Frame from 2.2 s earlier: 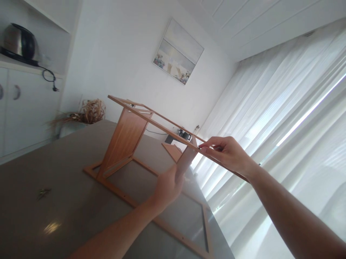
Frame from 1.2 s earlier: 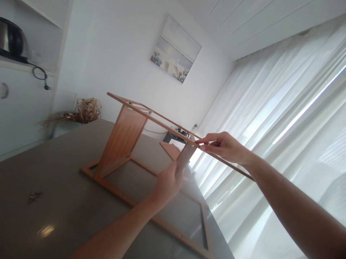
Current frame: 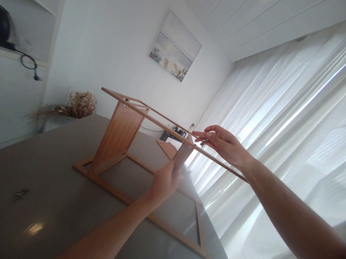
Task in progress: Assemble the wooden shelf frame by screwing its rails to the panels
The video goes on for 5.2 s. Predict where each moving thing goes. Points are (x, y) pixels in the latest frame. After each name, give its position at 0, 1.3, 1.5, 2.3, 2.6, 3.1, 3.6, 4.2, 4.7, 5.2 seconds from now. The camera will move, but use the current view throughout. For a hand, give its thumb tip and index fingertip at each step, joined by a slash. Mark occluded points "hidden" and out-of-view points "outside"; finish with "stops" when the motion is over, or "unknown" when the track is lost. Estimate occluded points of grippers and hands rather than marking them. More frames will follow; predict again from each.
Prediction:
right hand: (207, 132)/(205, 134) (207, 132)/(206, 135) (207, 133)/(207, 136) (207, 137)/(204, 138) (208, 137)/(203, 139) (201, 138)/(200, 139) (211, 142)/(201, 136) (200, 133)/(198, 133) (204, 137)/(200, 134) (201, 137)/(203, 135)

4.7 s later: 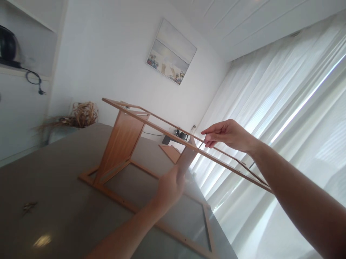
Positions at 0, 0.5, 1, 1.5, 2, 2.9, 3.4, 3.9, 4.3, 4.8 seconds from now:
right hand: (207, 139)/(203, 136) (204, 139)/(206, 137) (214, 142)/(205, 137) (199, 135)/(202, 137) (209, 138)/(201, 133) (201, 137)/(200, 137) (203, 138)/(201, 138) (202, 138)/(199, 139) (202, 138)/(199, 139) (205, 140)/(203, 138)

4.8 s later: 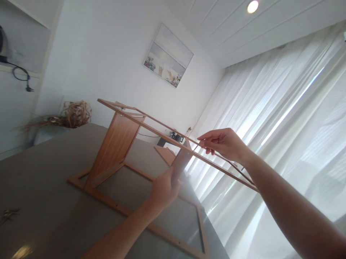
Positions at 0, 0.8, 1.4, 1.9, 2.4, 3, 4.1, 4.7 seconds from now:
wooden shelf frame: (151, 165) (151, 165) (152, 165) (158, 170) (158, 172) (164, 176) (183, 162) (185, 177)
left hand: (176, 179)/(177, 177) (176, 180)/(176, 179) (176, 179)/(177, 178) (173, 165)/(164, 176) (139, 106)/(133, 103) (124, 112)/(120, 108) (93, 97)/(72, 105) (48, 122)/(29, 131)
right hand: (200, 143)/(197, 142) (208, 145)/(199, 140) (206, 146)/(197, 139) (206, 136)/(205, 135) (228, 149)/(226, 148) (217, 169)/(217, 175) (228, 208)/(224, 204) (234, 252)/(231, 240)

